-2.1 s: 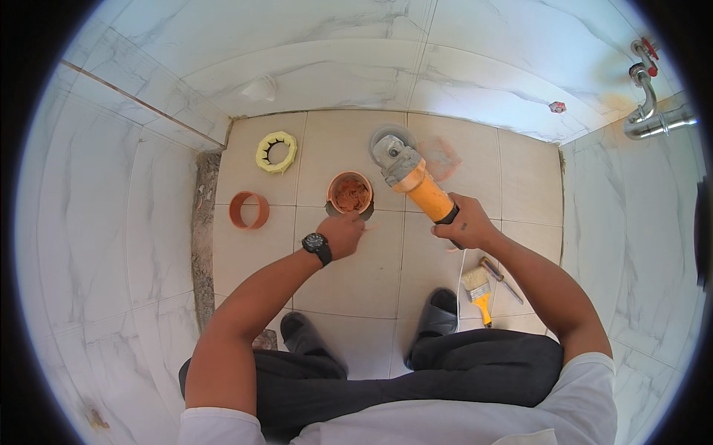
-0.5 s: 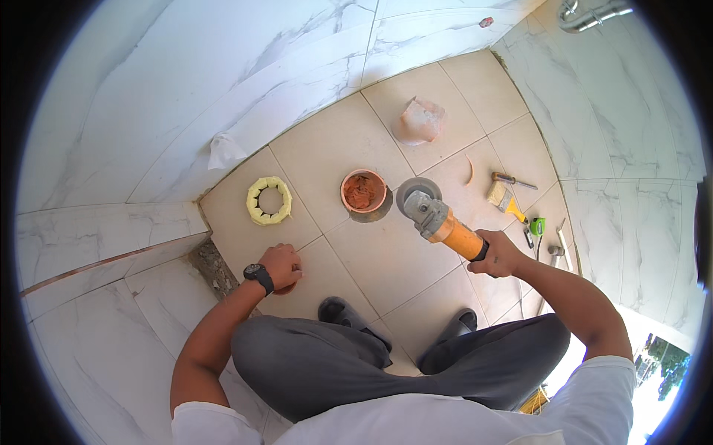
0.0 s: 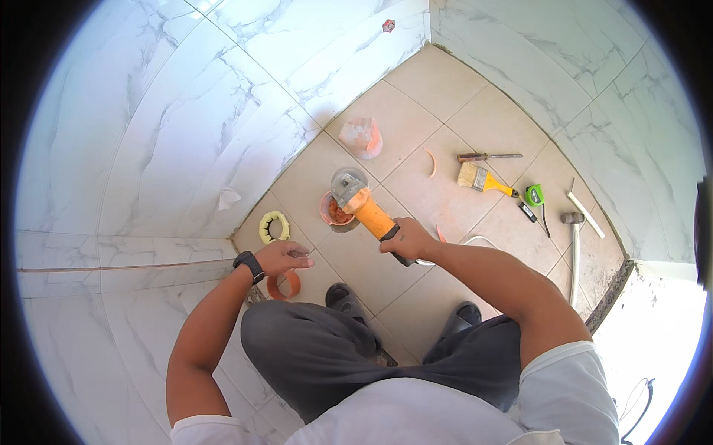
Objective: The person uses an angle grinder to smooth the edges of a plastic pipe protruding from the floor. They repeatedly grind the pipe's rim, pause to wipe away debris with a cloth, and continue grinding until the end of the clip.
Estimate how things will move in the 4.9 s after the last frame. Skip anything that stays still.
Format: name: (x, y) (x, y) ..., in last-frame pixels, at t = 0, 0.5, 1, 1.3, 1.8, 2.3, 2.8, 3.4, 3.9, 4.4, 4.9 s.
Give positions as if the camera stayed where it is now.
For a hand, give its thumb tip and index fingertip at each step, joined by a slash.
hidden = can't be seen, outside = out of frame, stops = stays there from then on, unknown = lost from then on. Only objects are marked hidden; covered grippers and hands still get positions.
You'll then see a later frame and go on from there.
orange angle grinder: (365, 209) (346, 235) (347, 231) (347, 230) (344, 231) (342, 231) (342, 230) (343, 230) (344, 230) (345, 230) (339, 231)
left hand: (310, 263)/(304, 253) (353, 258)/(357, 254) (356, 254)/(355, 248) (355, 254)/(354, 248) (352, 253)/(351, 248) stops
right hand: (384, 250)/(392, 241) (350, 277)/(354, 270) (346, 270)/(354, 264) (342, 268)/(350, 265) stops

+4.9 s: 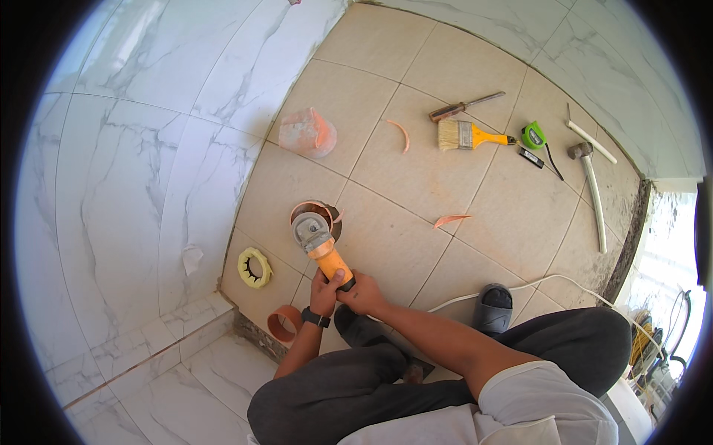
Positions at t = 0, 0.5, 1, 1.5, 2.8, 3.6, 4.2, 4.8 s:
orange angle grinder: (322, 248) (371, 210) (437, 157) (352, 243) (325, 247) stops
small orange pipe offcut: (336, 219) (340, 217) (441, 195) (536, 178) stops
left hand: (339, 270)/(338, 263) (336, 237)/(331, 231) (406, 209)/(401, 198) (364, 282)/(368, 266) (341, 271)/(340, 268) stops
right hand: (337, 292)/(347, 279) (372, 260)/(379, 247) (426, 214)/(433, 207) (372, 290)/(375, 279) (335, 291)/(345, 284) stops

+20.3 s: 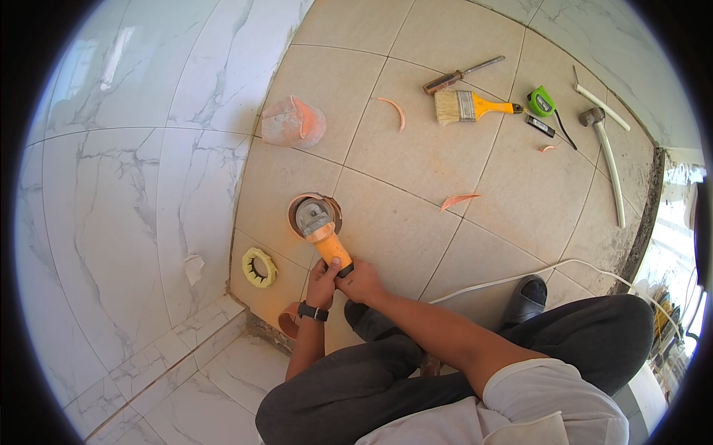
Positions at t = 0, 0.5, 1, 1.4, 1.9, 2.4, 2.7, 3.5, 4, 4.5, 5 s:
orange angle grinder: (321, 233) (322, 233) (322, 233) (323, 234) (321, 236) (287, 266) (299, 276) (304, 270) (404, 176) (513, 155) (512, 154)
left hand: (335, 258)/(340, 253) (336, 259)/(341, 255) (336, 260)/(341, 255) (337, 261)/(343, 255) (341, 264)/(340, 255) (302, 261)/(302, 256) (304, 273)/(305, 263) (305, 274)/(308, 254) (358, 261)/(352, 250) (311, 302)/(294, 281) (269, 253)/(261, 242)
right hand: (335, 277)/(348, 268) (335, 277)/(348, 268) (335, 278)/(348, 267) (336, 278)/(349, 267) (338, 282)/(352, 271) (336, 291)/(336, 263) (360, 305)/(336, 271) (349, 301)/(346, 285) (456, 208)/(455, 179) (550, 187)/(548, 158) (537, 190)/(545, 163)

